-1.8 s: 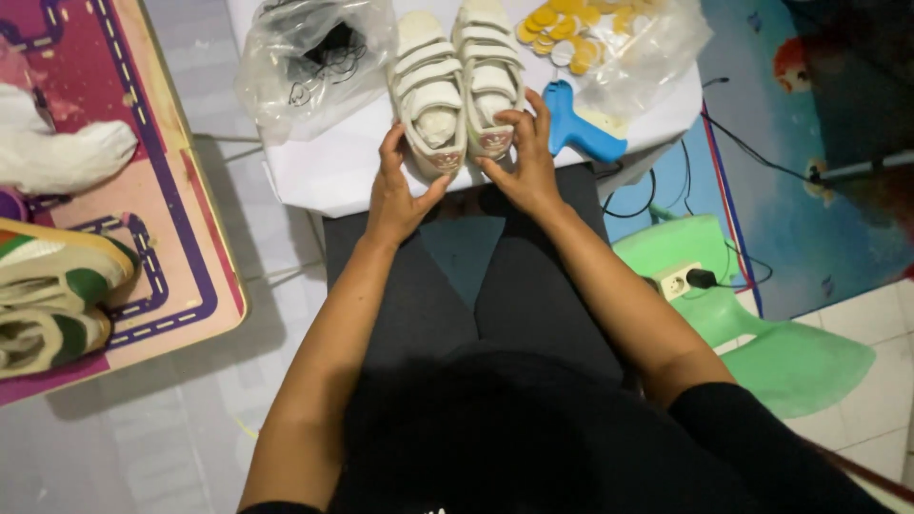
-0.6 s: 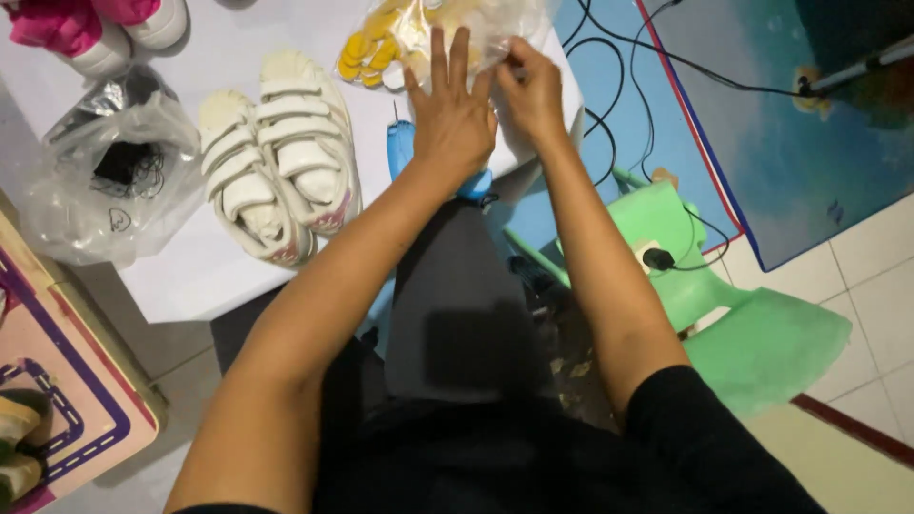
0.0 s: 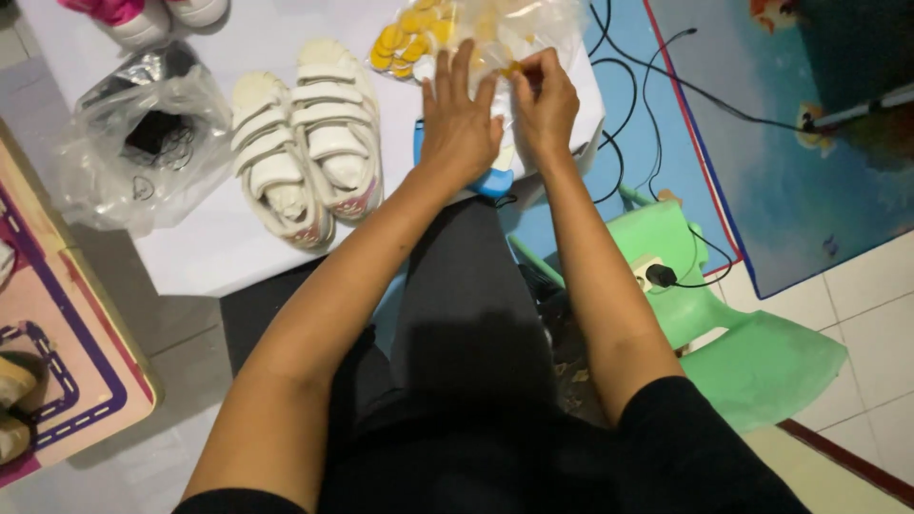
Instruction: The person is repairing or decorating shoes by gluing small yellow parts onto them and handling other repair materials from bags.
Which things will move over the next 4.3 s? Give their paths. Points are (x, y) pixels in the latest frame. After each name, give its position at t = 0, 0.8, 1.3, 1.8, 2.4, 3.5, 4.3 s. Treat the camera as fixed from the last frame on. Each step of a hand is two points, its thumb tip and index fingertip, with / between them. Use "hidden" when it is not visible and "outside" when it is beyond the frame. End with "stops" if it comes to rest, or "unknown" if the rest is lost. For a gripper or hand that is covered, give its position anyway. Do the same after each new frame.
blue tagging gun: (478, 177) (478, 177) (478, 177) (416, 175) (437, 143) (355, 270) (351, 273)
round yellow tag: (516, 69) (565, 57) (424, 197) (359, 260) (273, 218) (281, 236) (271, 248)
left hand: (501, 118)/(495, 71) (442, 218)/(441, 190) (392, 235)/(383, 205) (354, 265)/(354, 255) (268, 226)/(265, 211) (282, 242)/(274, 232) (267, 253)/(264, 245)
right hand: (517, 74)/(522, 76) (552, 54)/(557, 43) (433, 199)/(435, 197) (426, 200)/(420, 184) (446, 192)/(469, 145) (318, 299)/(321, 286) (319, 302)/(314, 275)

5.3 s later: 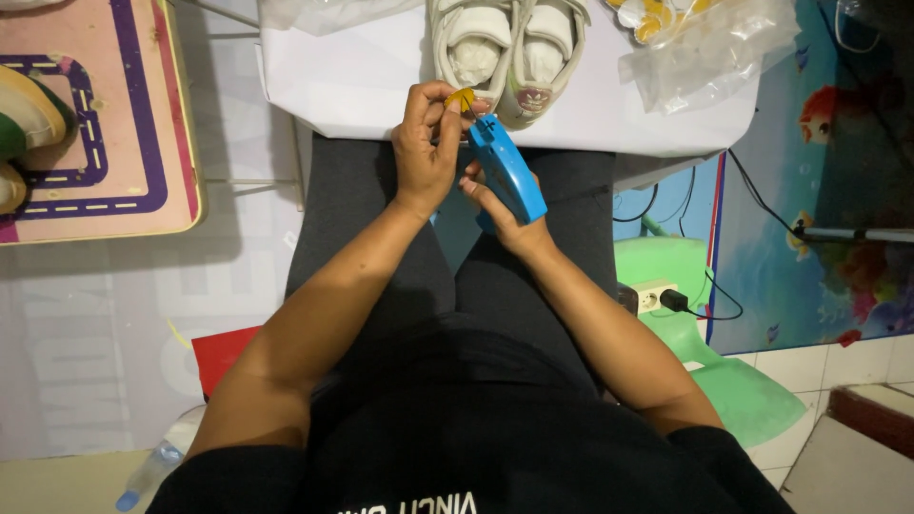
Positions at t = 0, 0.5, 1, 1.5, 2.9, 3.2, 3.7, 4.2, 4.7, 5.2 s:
round yellow tag: (461, 100) (459, 101) (458, 102) (458, 100) (476, 112) (482, 107) (483, 116) (444, 97) stops
left hand: (456, 104)/(456, 98) (449, 106)/(453, 98) (450, 105)/(458, 91) (450, 105)/(454, 96) (459, 108)/(470, 104) (469, 116)/(479, 110) (472, 119)/(483, 115) (433, 102)/(438, 96) (447, 104)/(449, 102) (442, 106)/(438, 96)
right hand: (464, 183)/(463, 168) (467, 183)/(469, 139) (461, 185)/(462, 168) (464, 183)/(464, 167) (473, 175)/(472, 174) (477, 170)/(476, 162) (476, 175)/(478, 173) (465, 185)/(466, 177) stops

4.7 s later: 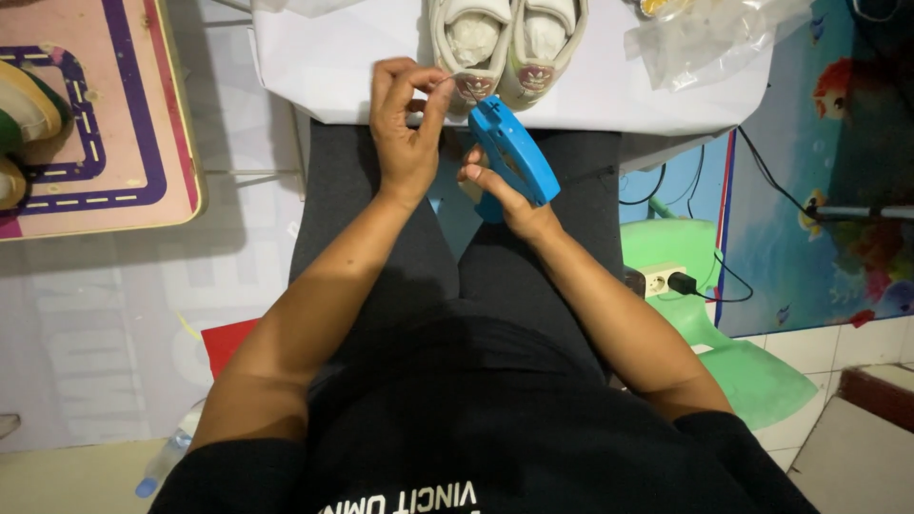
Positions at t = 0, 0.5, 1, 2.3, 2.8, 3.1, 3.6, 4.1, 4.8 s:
round yellow tag: (448, 77) (445, 76) (441, 78) (452, 82) (474, 103) (480, 97) (471, 95) (447, 85) (451, 90)
left hand: (446, 85)/(448, 82) (440, 87)/(437, 77) (437, 85)/(433, 78) (447, 88)/(450, 87) (471, 105)/(476, 107) (471, 109)/(480, 99) (472, 108)/(469, 87) (450, 96)/(446, 83) (453, 99)/(446, 82)

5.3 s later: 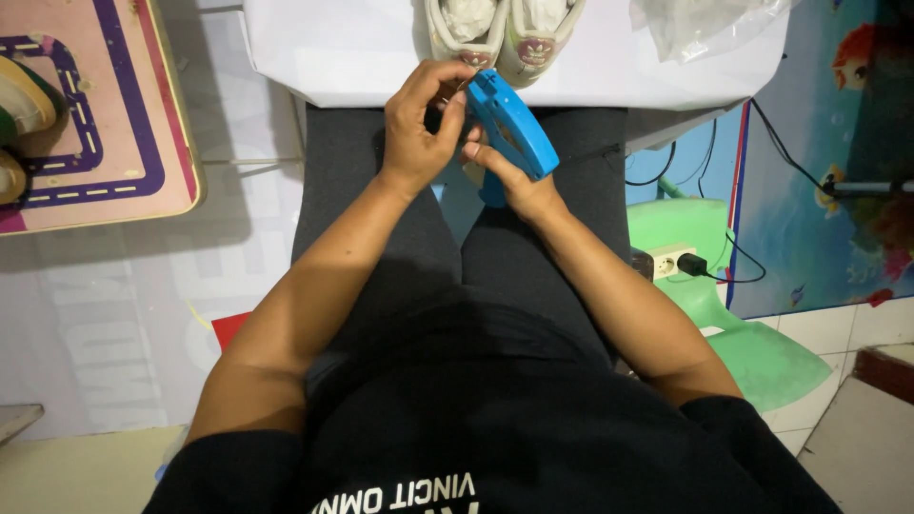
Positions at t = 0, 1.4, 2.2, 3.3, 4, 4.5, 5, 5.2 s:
blue tagging gun: (511, 127) (505, 123) (497, 128) (490, 139) (501, 130) (507, 131) (499, 131) (499, 131)
round yellow tag: (468, 80) (448, 85) (415, 56) (423, 62) (434, 71) (464, 85) (424, 54) (439, 64)
left hand: (456, 93)/(472, 74) (439, 81)/(442, 70) (406, 53)/(405, 64) (418, 59)/(419, 68) (432, 68)/(436, 60) (457, 92)/(470, 80) (411, 58)/(421, 49) (427, 64)/(434, 57)
right hand: (469, 145)/(472, 139) (472, 144)/(459, 145) (461, 154)/(456, 145) (452, 163)/(451, 154) (459, 149)/(457, 130) (463, 148)/(464, 147) (457, 151)/(457, 144) (457, 151)/(458, 131)

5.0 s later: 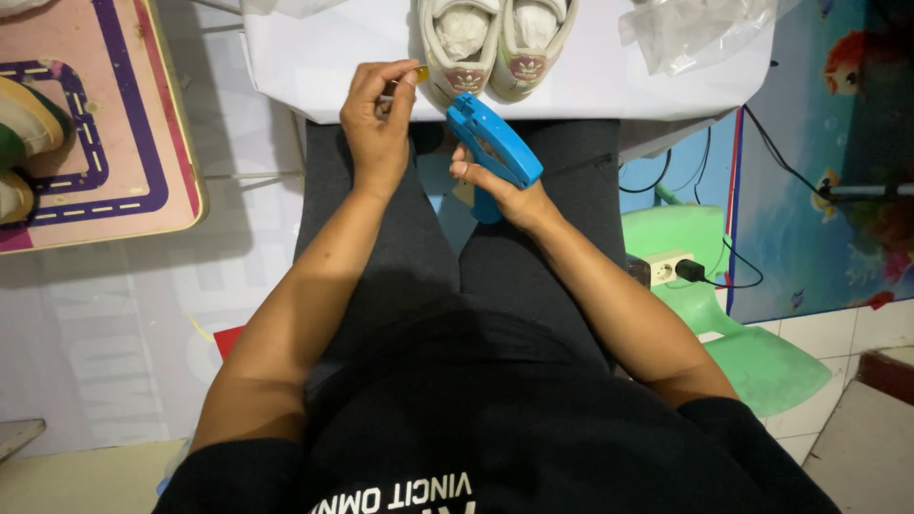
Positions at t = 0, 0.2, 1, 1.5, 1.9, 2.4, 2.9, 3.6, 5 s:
blue tagging gun: (494, 144) (495, 144) (494, 142) (498, 144) (499, 138) (495, 141) (493, 143) (492, 141) (462, 167)
round yellow tag: (420, 71) (435, 81) (432, 84) (452, 95) (398, 71) (428, 86) (433, 90) (443, 87) (431, 98)
left hand: (408, 76)/(417, 67) (423, 82)/(430, 74) (423, 85)/(426, 80) (446, 101)/(448, 100) (392, 72)/(389, 67) (422, 83)/(425, 74) (430, 89)/(431, 78) (431, 94)/(442, 70) (414, 89)/(432, 74)
right hand: (454, 164)/(454, 157) (454, 164)/(455, 144) (456, 162)/(455, 154) (458, 163)/(457, 155) (458, 157)/(461, 153) (455, 162)/(456, 154) (454, 163)/(456, 155) (454, 165)/(453, 141) (452, 184)/(465, 167)

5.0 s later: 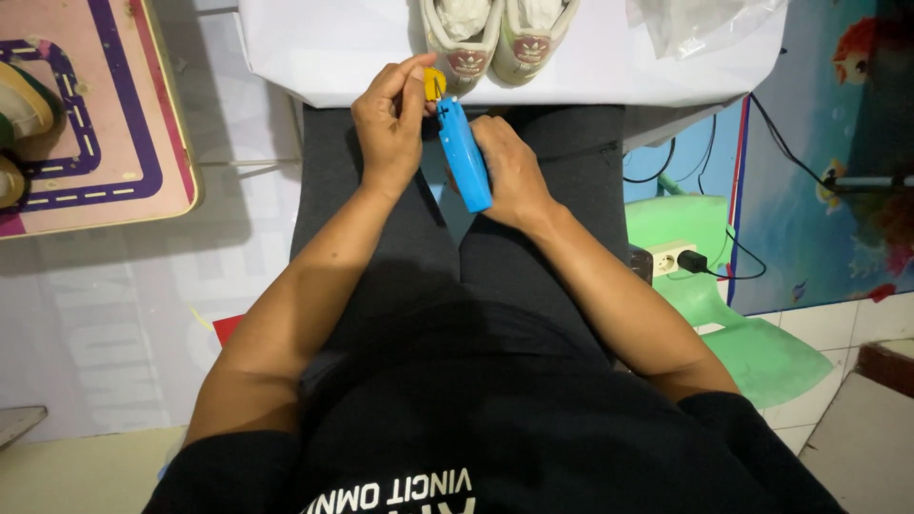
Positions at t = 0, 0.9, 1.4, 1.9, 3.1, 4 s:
right hand: (454, 172)/(467, 154) (451, 175)/(461, 155) (451, 174)/(460, 150) (450, 172)/(452, 141) (449, 174)/(461, 155) (450, 175)/(457, 154)

